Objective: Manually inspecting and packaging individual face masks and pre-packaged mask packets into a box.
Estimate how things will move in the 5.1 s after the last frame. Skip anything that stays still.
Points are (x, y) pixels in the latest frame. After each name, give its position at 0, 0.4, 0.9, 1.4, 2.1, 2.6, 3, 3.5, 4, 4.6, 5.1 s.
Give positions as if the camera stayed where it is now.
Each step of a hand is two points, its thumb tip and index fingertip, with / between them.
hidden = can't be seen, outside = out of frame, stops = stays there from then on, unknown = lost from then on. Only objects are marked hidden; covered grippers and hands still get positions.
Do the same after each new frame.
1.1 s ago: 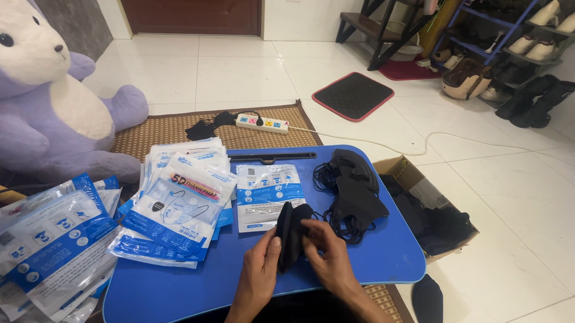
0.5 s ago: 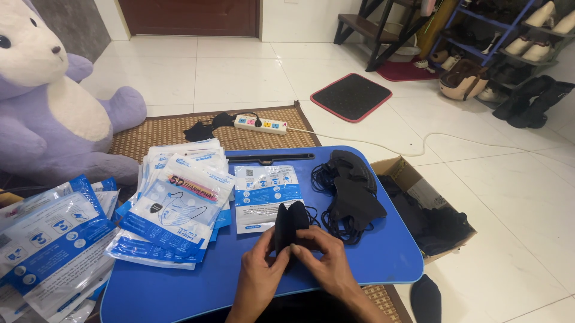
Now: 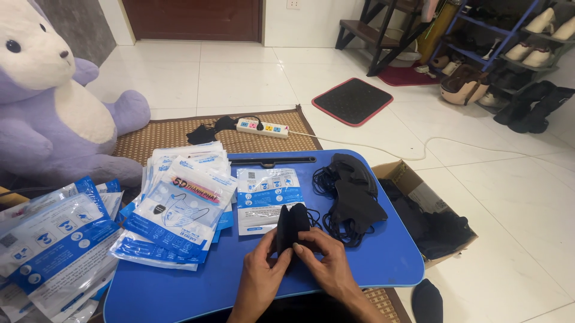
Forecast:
left hand: (289, 254)/(283, 228) (283, 249)/(282, 231) (284, 250)/(281, 231) (288, 254)/(283, 230) (275, 242)/(282, 235) (278, 242)/(286, 241) (270, 240)/(272, 222) (283, 246)/(281, 243) (279, 244)/(279, 254) (273, 243)/(257, 211) (273, 244)/(257, 212)
right hand: (295, 249)/(292, 240) (306, 241)/(309, 211) (305, 243)/(307, 215) (298, 247)/(296, 243) (299, 244)/(301, 249) (297, 245)/(299, 250) (299, 243)/(292, 243) (295, 251)/(293, 235) (297, 251)/(296, 248) (344, 213)/(345, 199) (357, 212)/(372, 193)

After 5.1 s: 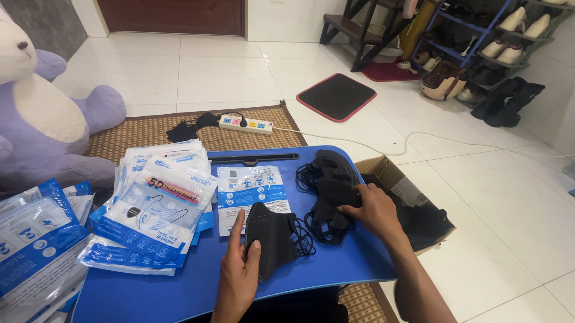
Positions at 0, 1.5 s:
single black face mask: (338, 199) (271, 223)
left hand: (255, 245)/(239, 212) (262, 257)/(271, 226)
right hand: (340, 210)/(355, 191) (269, 254)/(266, 241)

